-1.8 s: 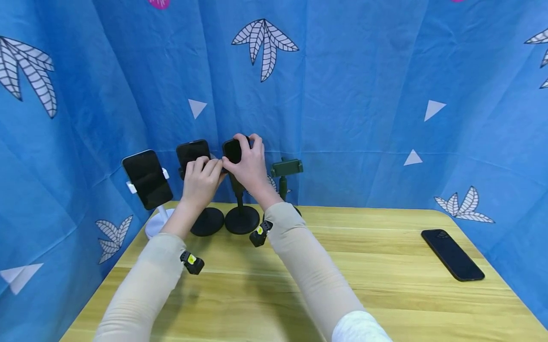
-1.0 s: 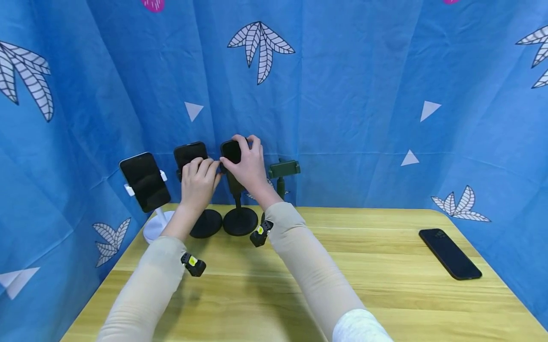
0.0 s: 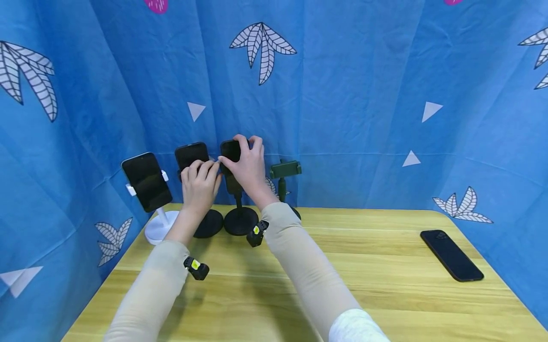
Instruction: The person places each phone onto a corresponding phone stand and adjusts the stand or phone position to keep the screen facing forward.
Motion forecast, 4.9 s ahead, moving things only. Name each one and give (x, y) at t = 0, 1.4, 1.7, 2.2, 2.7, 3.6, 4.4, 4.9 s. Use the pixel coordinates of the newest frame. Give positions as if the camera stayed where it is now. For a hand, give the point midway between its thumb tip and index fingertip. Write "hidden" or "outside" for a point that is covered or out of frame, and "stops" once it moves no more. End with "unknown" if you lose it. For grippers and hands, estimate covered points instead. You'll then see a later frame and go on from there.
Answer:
left hand: (222, 167) (226, 177) (226, 179) (222, 180) (219, 175) (248, 177) (268, 175) (276, 172)
right hand: (230, 148) (232, 151) (232, 153) (243, 158) (266, 164) (314, 183) (353, 200) (387, 200)

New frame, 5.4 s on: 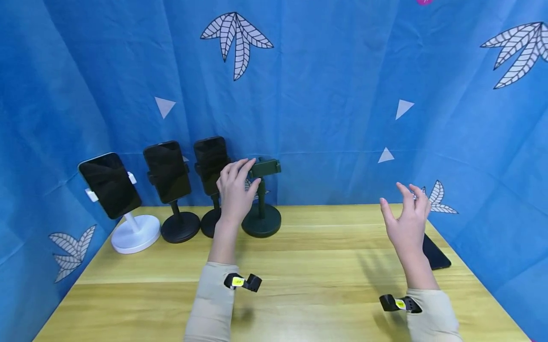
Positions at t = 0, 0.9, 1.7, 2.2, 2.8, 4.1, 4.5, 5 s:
black smartphone: (431, 249) (431, 249) (431, 249) (421, 244) (420, 245) (424, 245) (419, 243) (414, 242)
right hand: (390, 193) (408, 205) (400, 215) (403, 222) (402, 224) (404, 220) (404, 216) (400, 212)

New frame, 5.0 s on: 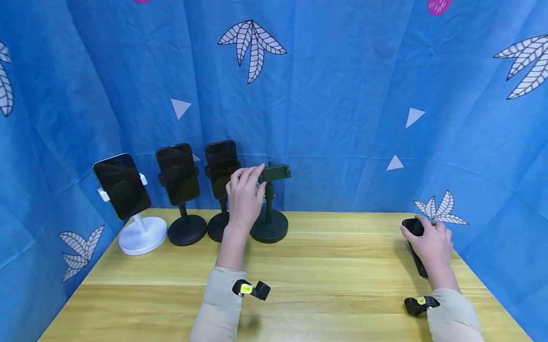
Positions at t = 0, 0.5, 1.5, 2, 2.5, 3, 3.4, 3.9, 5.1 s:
black smartphone: (421, 246) (414, 239) (407, 228) (396, 222) (385, 220) (375, 219) (368, 221) (358, 219) (325, 206)
right hand: (408, 219) (403, 213) (396, 203) (385, 200) (373, 200) (362, 202) (354, 205) (345, 203) (314, 190)

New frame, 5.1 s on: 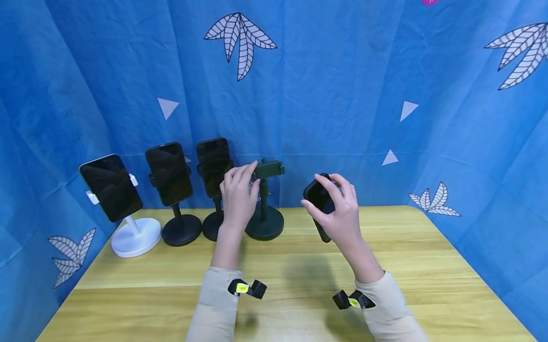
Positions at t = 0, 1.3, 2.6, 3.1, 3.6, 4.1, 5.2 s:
black smartphone: (324, 206) (293, 191) (276, 178) (273, 174) (268, 172) stops
right hand: (311, 190) (283, 172) (271, 156) (266, 153) (263, 151) (263, 154) (259, 156)

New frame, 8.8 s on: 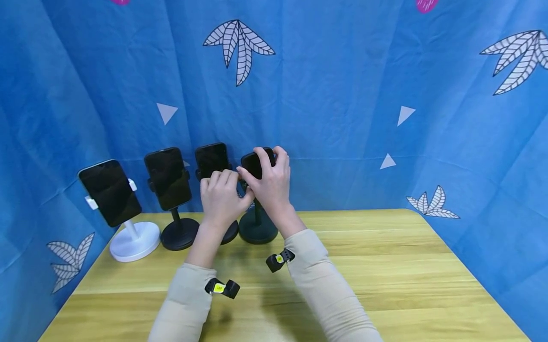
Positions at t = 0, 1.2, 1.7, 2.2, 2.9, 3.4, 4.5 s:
right hand: (249, 160) (254, 158) (256, 156) (258, 155) (256, 153) (254, 155) (270, 164)

